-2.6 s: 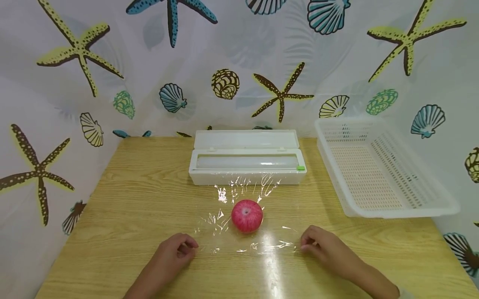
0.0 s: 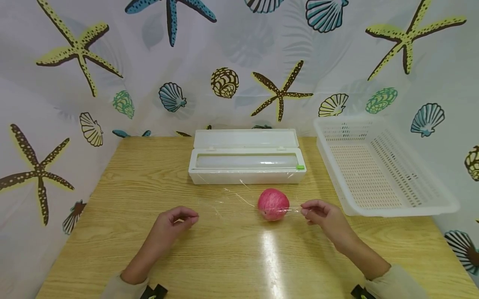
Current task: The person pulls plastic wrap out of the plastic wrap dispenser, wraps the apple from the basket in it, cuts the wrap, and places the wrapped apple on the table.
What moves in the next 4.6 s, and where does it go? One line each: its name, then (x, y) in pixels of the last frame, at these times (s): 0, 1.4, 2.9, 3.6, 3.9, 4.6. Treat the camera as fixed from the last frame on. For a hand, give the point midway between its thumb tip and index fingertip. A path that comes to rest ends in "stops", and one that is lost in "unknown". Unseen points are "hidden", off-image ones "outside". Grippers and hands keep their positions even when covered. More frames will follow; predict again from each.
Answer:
red apple: (273, 204) (269, 201) (250, 202) (250, 202) (248, 203) (251, 199)
clear plastic wrap sheet: (247, 202) (243, 202) (235, 201) (236, 202) (237, 202) (240, 200)
left hand: (201, 214) (202, 196) (202, 195) (205, 195) (209, 195) (213, 196)
right hand: (300, 206) (282, 192) (259, 192) (261, 193) (259, 194) (260, 198)

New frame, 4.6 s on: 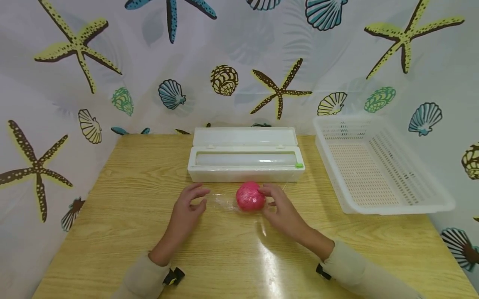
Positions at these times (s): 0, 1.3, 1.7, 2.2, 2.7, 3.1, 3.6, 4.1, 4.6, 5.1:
red apple: (250, 197) (248, 196) (249, 195) (249, 197) (249, 196) (249, 191) (247, 189) stops
clear plastic wrap sheet: (239, 198) (248, 194) (249, 192) (249, 191) (249, 190) (249, 188) stops
left hand: (212, 194) (251, 194) (252, 194) (254, 194) (250, 191) (247, 184) (244, 180) (245, 178) (244, 177) (245, 186)
right hand: (259, 196) (250, 195) (250, 194) (251, 198) (254, 198) (255, 195) (253, 194) (255, 190) stops

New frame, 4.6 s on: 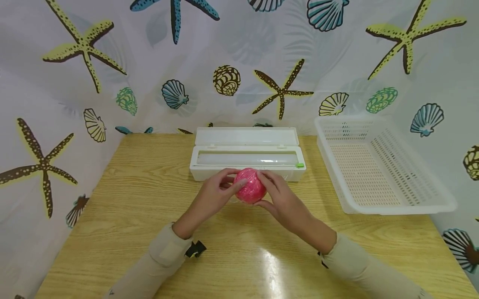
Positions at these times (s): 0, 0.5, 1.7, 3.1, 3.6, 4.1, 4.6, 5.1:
left hand: (246, 176) (246, 185) (244, 189) (246, 181) (251, 186) stops

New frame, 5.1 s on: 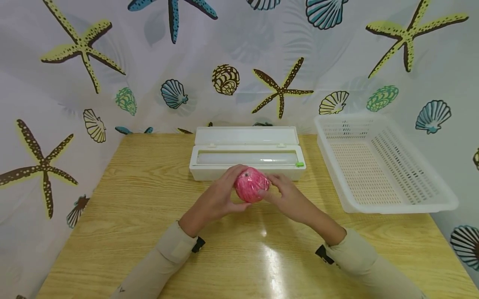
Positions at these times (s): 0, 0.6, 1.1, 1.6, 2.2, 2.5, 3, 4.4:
right hand: (260, 181) (254, 188) (254, 189) (255, 191) (254, 192) (254, 191) (255, 190) (260, 176)

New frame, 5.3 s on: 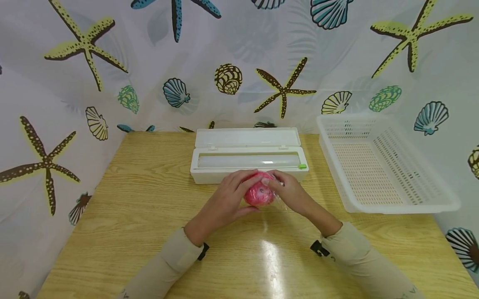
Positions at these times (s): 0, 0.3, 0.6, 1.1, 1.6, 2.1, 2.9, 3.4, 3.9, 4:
red apple: (259, 189) (259, 190) (257, 191) (256, 192) (255, 193) (255, 195) (254, 201) stops
right hand: (262, 177) (262, 177) (260, 178) (262, 181) (261, 182) (261, 184) (260, 190) stops

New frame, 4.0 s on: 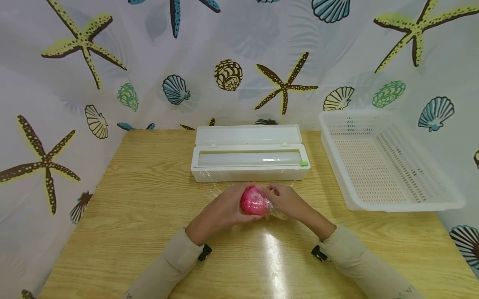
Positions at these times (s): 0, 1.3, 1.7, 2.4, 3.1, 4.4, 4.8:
left hand: (259, 200) (259, 198) (258, 199) (258, 197) (275, 171) (306, 164) (306, 165)
right hand: (261, 191) (262, 191) (261, 188) (294, 169) (297, 166) stops

